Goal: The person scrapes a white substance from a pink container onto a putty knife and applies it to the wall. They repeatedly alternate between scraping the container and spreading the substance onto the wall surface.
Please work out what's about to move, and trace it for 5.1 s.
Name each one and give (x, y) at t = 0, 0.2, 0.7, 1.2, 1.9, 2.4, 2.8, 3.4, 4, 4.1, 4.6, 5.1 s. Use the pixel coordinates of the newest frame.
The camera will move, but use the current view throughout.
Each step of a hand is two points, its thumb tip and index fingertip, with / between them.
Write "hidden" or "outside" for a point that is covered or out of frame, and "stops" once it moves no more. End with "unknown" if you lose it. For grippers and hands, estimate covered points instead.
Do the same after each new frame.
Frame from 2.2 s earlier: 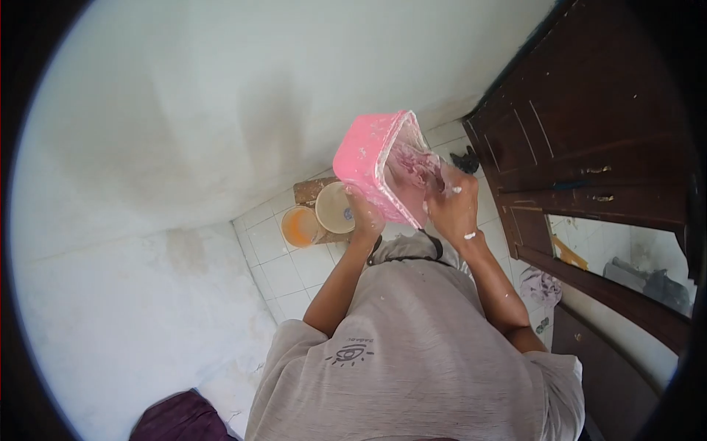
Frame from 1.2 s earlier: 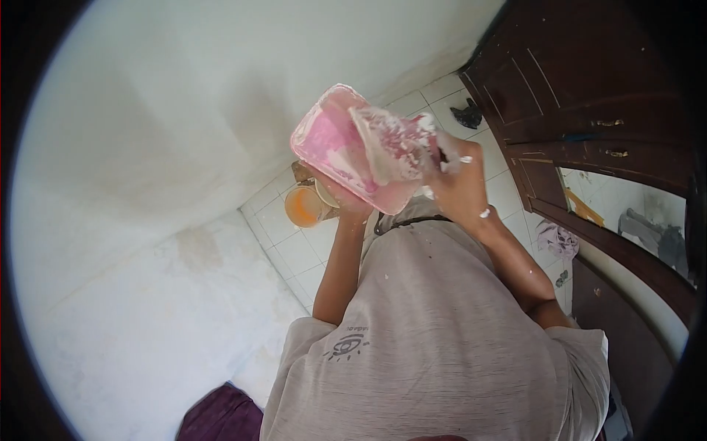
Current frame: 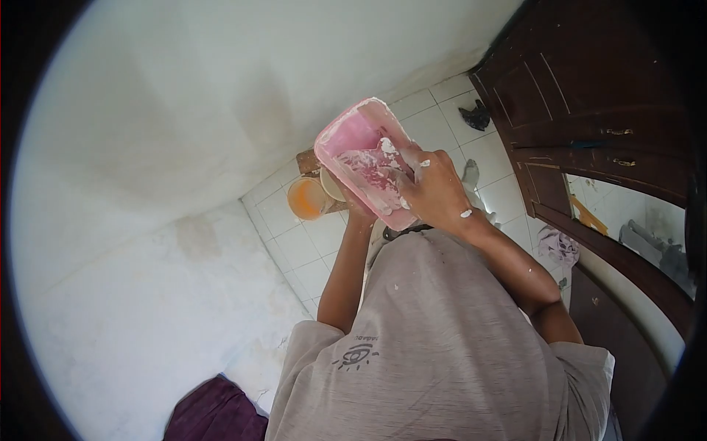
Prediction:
pink plastic container: (365, 158) (360, 151) (371, 150) (365, 162) (351, 160) (358, 164) (372, 163) (360, 160) (400, 209) (404, 206) (408, 202) (401, 197)
wide putty knife: (378, 171) (372, 163) (386, 127) (364, 145) (377, 153) (376, 183) (388, 176) (435, 134) (414, 138) (412, 133) (384, 102) (398, 109)
left hand: (327, 171)/(358, 145) (324, 170)/(351, 140) (328, 155)/(358, 126) (329, 169)/(357, 144) (317, 182)/(340, 146) (317, 180)/(343, 153) (327, 164)/(351, 139) (322, 162)/(345, 143) (373, 201)/(390, 196) (379, 199)/(397, 194) (389, 196)/(403, 200) (386, 189)/(398, 196)
right hand: (398, 167)/(397, 148) (394, 168)/(394, 150) (398, 131)/(403, 124) (381, 159)/(372, 132) (405, 158)/(400, 143) (402, 182)/(399, 167) (402, 172)/(403, 171) (457, 130)/(446, 124) (426, 132)/(415, 134) (418, 129)/(410, 131) (392, 99)/(389, 99) (404, 105)/(401, 105)

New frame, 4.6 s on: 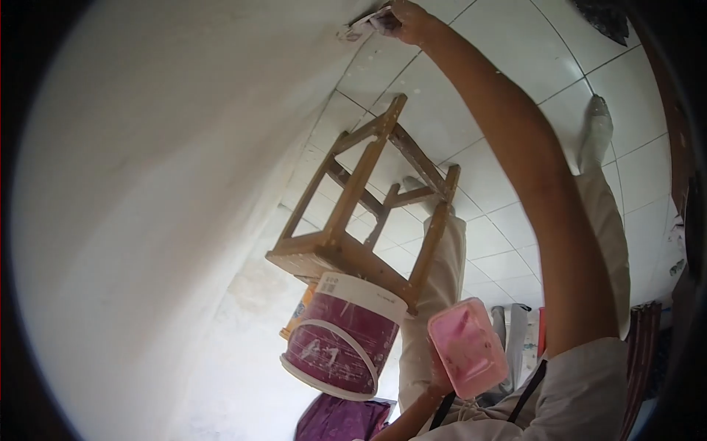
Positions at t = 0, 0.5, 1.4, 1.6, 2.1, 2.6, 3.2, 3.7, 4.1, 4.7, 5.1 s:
pink plastic container: (467, 347) (451, 347) (452, 353) (453, 351) (452, 346) (450, 337) (452, 336) (450, 337) (451, 337) hidden hidden
wide putty knife: (367, 23) (406, 35) (453, 66) (474, 71) (420, 78) (375, 60) (371, 40) (368, 26) (402, 37) (395, 34) (390, 32)
left hand: (428, 344)/(462, 326) (418, 339)/(453, 320) (413, 343)/(453, 326) (411, 343)/(450, 325) (416, 339)/(451, 321) (416, 331)/(441, 316) (421, 331)/(441, 319) stops
right hand: (382, 5)/(374, 10) (419, 16)/(409, 20) (483, 68)/(474, 62) (511, 106)/(492, 90) (443, 95)/(435, 68) (393, 73)/(389, 55) (426, 16)/(424, 19) (395, 19)/(387, 8) (421, 46)/(415, 39) (455, 22)/(450, 21) (400, 30)/(392, 29)

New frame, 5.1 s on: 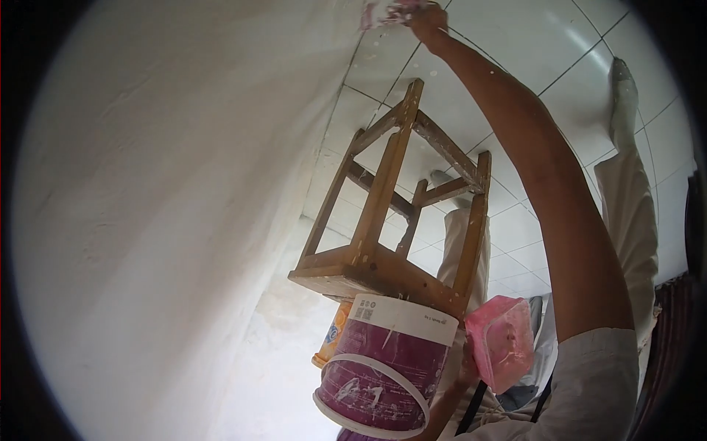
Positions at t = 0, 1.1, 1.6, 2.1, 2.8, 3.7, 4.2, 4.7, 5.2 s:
pink plastic container: hidden hidden (505, 348) (502, 348) (496, 341) (490, 338) (495, 349) (514, 349) (502, 345)
wide putty knife: (390, 12) (358, 33) (390, 17) (383, 37) outside (403, 34) outside outside (388, 67)
right hand: (400, 8)/(391, 9) (340, 40)/(352, 32) (378, 28)/(387, 26) (398, 45)/(386, 34) outside (418, 38)/(419, 35) outside outside (391, 85)/(376, 57)

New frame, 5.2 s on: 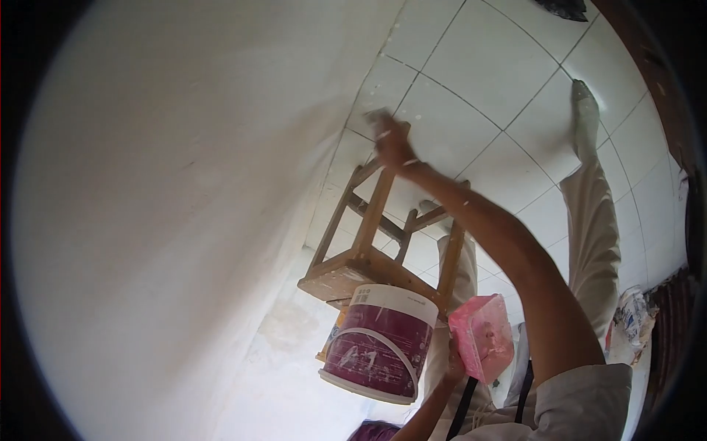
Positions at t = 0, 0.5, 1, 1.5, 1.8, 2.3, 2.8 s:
pink plastic container: (482, 337) (474, 339) (481, 342) (493, 403) outside hidden hidden
wide putty knife: (377, 119) (332, 125) (363, 45) outside hidden hidden hidden
left hand: (449, 336)/(466, 326) (442, 339)/(456, 326) (451, 342)/(469, 330) (449, 415)/(484, 380) outside unknown
right hand: (379, 132)/(368, 111) (335, 135)/(340, 111) (349, 50)/(362, 49) unknown

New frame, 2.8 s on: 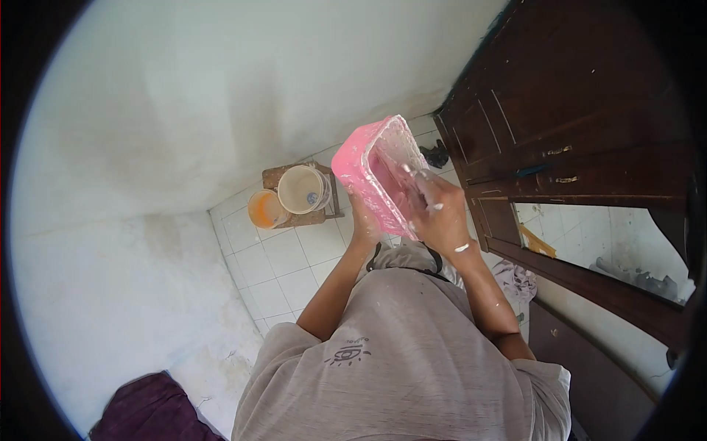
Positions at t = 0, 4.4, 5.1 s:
pink plastic container: (378, 176) hidden (383, 205)
wide putty knife: (407, 185) (351, 270) (435, 226)
right hand: (420, 186)/(419, 175) (381, 273)/(378, 265) (469, 240)/(462, 230)

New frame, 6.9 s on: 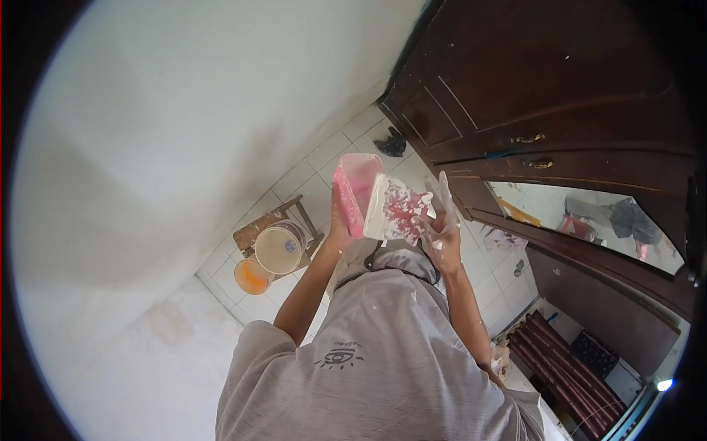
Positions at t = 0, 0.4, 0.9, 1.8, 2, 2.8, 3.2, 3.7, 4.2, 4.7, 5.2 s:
pink plastic container: (357, 193) (365, 179) (358, 208) (327, 201) (331, 204) (335, 206) (336, 204) (333, 207) (324, 203) (327, 207) (334, 203)
wide putty knife: (399, 209) (423, 170) (398, 131) (383, 102) (388, 92) (384, 84) (385, 98) (383, 112) (379, 99) (380, 106) (381, 112)
left hand: (334, 182)/(367, 177) (342, 171)/(363, 163) (339, 201)/(352, 200) (312, 194)/(321, 197) (315, 196)/(323, 200) (319, 199)/(330, 202) (320, 195)/(327, 200) (318, 199)/(327, 203) (317, 198)/(330, 200) (317, 202)/(329, 203) (323, 199)/(336, 198)
right hand: (422, 220)/(432, 184) (442, 169)/(432, 159) (408, 131)/(399, 132) (382, 100)/(383, 98) (385, 92)/(387, 94) (377, 90)/(379, 90) (377, 96)/(379, 101) (381, 114)/(381, 115) (374, 100)/(379, 96) (372, 106)/(375, 108) (378, 112)/(379, 112)

